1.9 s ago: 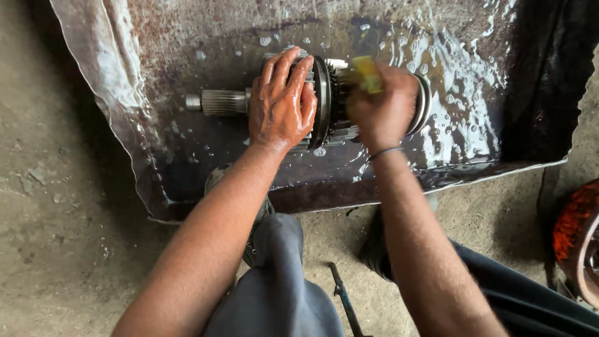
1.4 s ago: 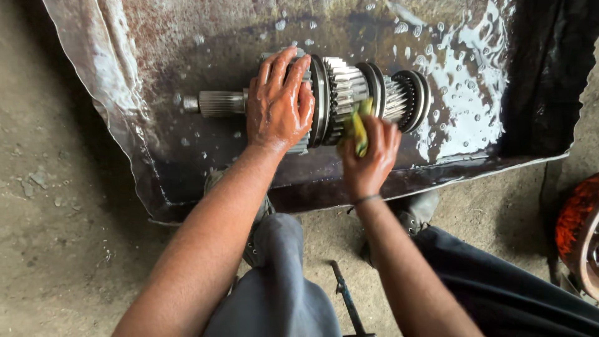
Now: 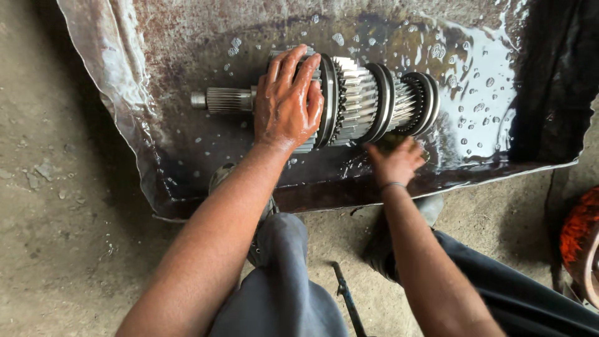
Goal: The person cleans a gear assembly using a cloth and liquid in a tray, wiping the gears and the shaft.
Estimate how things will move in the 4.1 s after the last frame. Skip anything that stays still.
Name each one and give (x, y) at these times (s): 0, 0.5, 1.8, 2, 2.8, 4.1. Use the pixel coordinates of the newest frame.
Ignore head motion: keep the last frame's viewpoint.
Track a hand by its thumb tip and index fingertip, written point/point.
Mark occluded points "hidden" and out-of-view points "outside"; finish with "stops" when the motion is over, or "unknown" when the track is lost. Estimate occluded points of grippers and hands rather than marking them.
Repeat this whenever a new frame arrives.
yellow-green cloth: (390, 143) (350, 161) (388, 68) (399, 75) (394, 70) (391, 137)
right hand: (369, 150)/(408, 136) (354, 160)/(364, 144) (401, 73)/(400, 72) (406, 89)/(406, 86) (401, 81)/(402, 80) (386, 155)/(395, 139)

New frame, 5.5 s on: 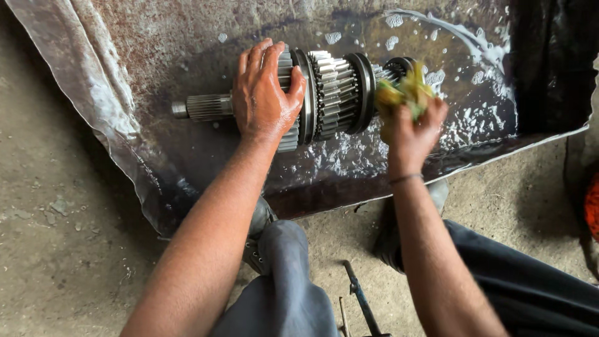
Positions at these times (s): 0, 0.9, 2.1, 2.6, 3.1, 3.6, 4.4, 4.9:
yellow-green cloth: (404, 94) (383, 77) (378, 139) (358, 49) (375, 61) (355, 48) (358, 150) (333, 154)
left hand: (294, 69)/(279, 46) (297, 73)/(283, 52) (297, 68)/(282, 48) (301, 77)/(287, 56) (296, 72)/(280, 53) (296, 76)/(282, 55) (297, 69)/(281, 47) (301, 68)/(284, 47)
right hand: (404, 107)/(410, 95) (388, 98)/(391, 79) (402, 126)/(394, 126) (366, 49)/(370, 48) (376, 82)/(379, 71) (368, 43)/(368, 45) (374, 147)/(383, 131) (336, 165)/(350, 139)

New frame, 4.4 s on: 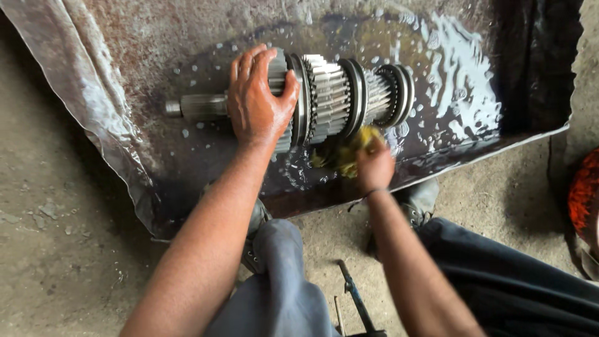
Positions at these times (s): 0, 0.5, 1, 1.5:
yellow-green cloth: (350, 152) (326, 156) (341, 160) (363, 81)
right hand: (365, 147)/(373, 132) (329, 167)/(342, 141) (343, 156)/(347, 140) (347, 89)/(357, 70)

